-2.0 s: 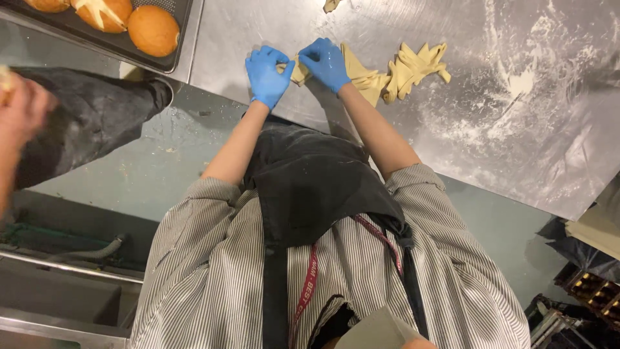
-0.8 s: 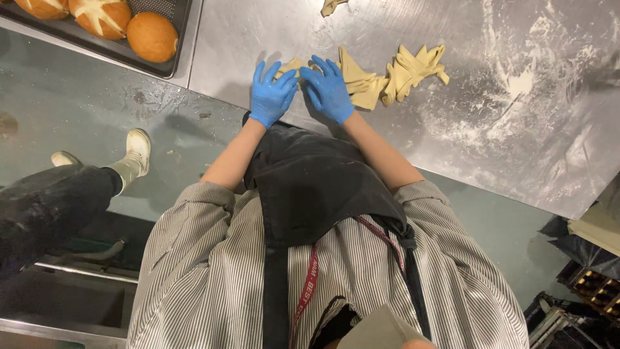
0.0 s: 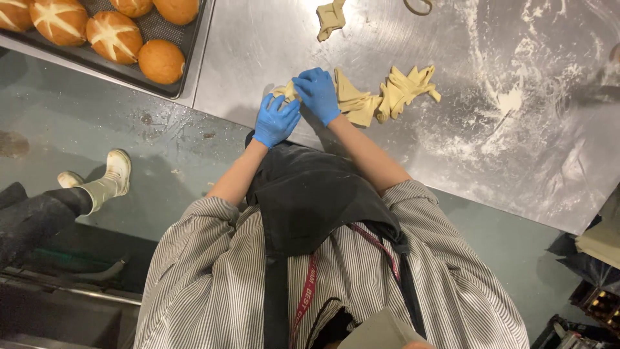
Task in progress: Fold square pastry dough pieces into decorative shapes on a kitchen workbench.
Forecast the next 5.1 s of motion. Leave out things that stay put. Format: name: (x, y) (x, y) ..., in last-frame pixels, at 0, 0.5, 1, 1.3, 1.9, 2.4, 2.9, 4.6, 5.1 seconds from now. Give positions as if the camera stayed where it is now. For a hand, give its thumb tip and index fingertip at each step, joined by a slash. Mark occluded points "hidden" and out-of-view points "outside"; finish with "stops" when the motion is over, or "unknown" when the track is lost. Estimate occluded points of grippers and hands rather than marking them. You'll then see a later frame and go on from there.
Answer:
diamond-shaped folded pastry dough piece: (330, 17) (330, 17) (338, 22) (336, 28) (313, 28) stops
triangular dough piece: (394, 95) (394, 95) (394, 95) (394, 95) (394, 95) (396, 89) (390, 83) (383, 96) (383, 96)
left hand: (298, 113)/(297, 106) (293, 70)/(284, 52) (340, 25)/(327, 6) (343, 30)/(334, 18) (392, 71)/(400, 55) (390, 85)/(398, 75) (383, 95)/(386, 85) (282, 53)/(284, 48) (266, 47)/(277, 60)
right hand: (295, 87)/(294, 81) (364, 77)/(375, 57) (432, 104)/(445, 93) (448, 113)/(460, 104) (437, 111)/(445, 102) (401, 105)/(411, 102) (391, 98)/(410, 85) unknown

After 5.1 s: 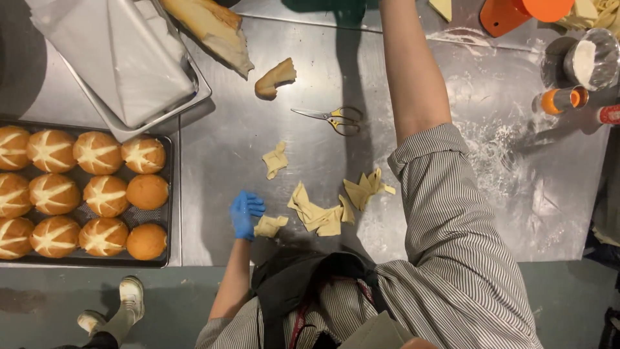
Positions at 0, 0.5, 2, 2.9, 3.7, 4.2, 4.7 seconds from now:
tray lined with green plastic sheet: hidden (440, 19) (358, 110) (414, 109) stops
left hand: (242, 192)/(255, 197) (242, 192)/(253, 196) (261, 196)/(270, 201) (442, 241)/(434, 235) (453, 233)/(432, 220) (455, 207)/(431, 202) (451, 211)/(435, 207)

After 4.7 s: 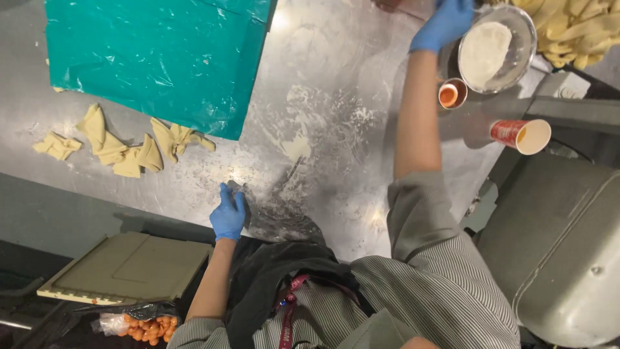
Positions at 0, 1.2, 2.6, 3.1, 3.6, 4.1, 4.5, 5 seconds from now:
orange dough scraper: hidden hidden hidden (264, 174) (251, 209) (317, 162) (380, 242) (275, 222)
left hand: (240, 195)/(226, 185) (233, 201)/(213, 190) (226, 200)/(214, 190) (226, 201)/(213, 191) (223, 205)/(212, 196) (209, 211)/(202, 199) (183, 221)/(188, 212) (163, 239)/(168, 229)

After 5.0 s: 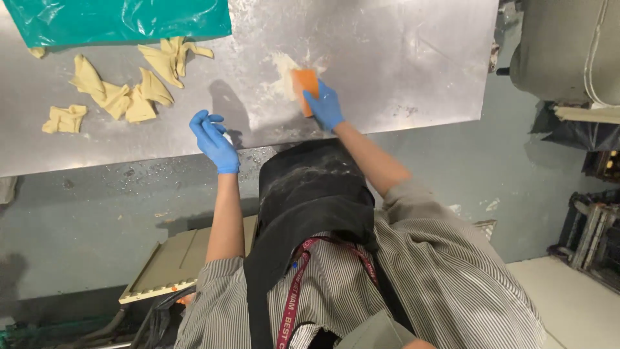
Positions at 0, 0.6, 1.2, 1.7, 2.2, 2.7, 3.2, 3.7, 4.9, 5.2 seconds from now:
orange dough scraper: (306, 89) (337, 42) outside (340, 29) (275, 107) (266, 120) (360, 76) (253, 153) (404, 34) (304, 76)
metal bowl of flour: hidden hidden hidden outside (253, 203) (271, 171) (267, 167) (257, 172) (251, 171) (247, 170)
left hand: (205, 121)/(206, 112) outside unknown
right hand: (314, 80)/(321, 71) (339, 46)/(339, 38) outside (342, 31)/(342, 20) (278, 107)/(275, 90) (267, 122)/(260, 108) (356, 82)/(357, 68) (259, 147)/(260, 129) (397, 39)/(397, 27) (305, 79)/(303, 66)

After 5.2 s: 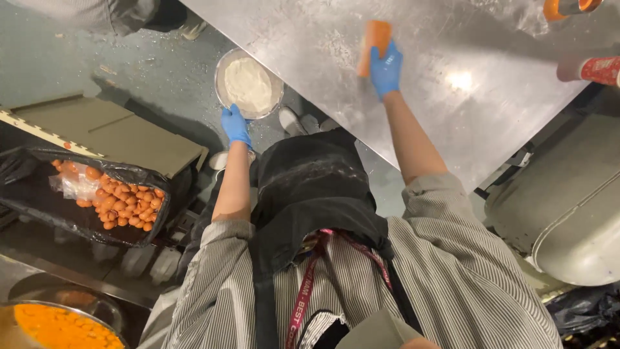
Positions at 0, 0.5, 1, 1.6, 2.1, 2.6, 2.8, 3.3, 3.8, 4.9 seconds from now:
orange dough scraper: (375, 47) (357, 99) (394, 127) (257, 26) (253, 73) (534, 96) outside outside hidden hidden
metal bowl of flour: (249, 84) (252, 88) (260, 86) (228, 77) (238, 80) outside outside outside stops
left hand: (234, 106)/(239, 107) (237, 106)/(241, 107) (242, 102)/(245, 98) (213, 99)/(217, 104) (219, 106)/(225, 113) (419, 7)/(419, 7) outside (449, 42)/(444, 38) outside outside
right hand: (374, 50)/(381, 38) (358, 102)/(362, 99) (392, 130)/(397, 127) (254, 39)/(260, 34) (276, 83)/(267, 72) (539, 106)/(532, 106) outside/(617, 74) outside outside (437, 27)/(423, 33)

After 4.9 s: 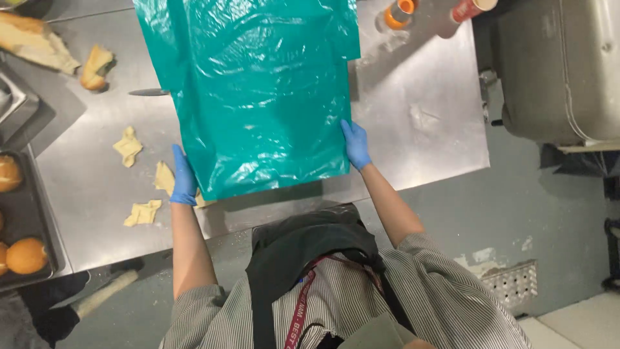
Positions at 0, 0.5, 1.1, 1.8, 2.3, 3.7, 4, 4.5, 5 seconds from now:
diamond-shaped folded pastry dough piece: (128, 146) (128, 146) (128, 146) (128, 146) (120, 142) (344, 42) (337, 37) (336, 42) (336, 42)
tray lined with green plastic sheet: (260, 82) (378, 131) (399, 109) (389, 95) stops
left hand: (177, 147)/(200, 141) (325, 177)/(329, 189) (344, 164)/(333, 162) (112, 196)/(111, 194) (123, 142)/(111, 145) (342, 101)/(341, 90) (343, 114)/(343, 104) (192, 166)/(187, 161) (120, 215)/(109, 218)
right hand: (342, 121)/(338, 127) (440, 184)/(437, 193) (467, 153)/(474, 147) (257, 160)/(252, 152) (237, 155)/(231, 146) (348, 37)/(344, 34) (339, 33)/(340, 28) (345, 34)/(347, 25) (268, 107)/(267, 93)

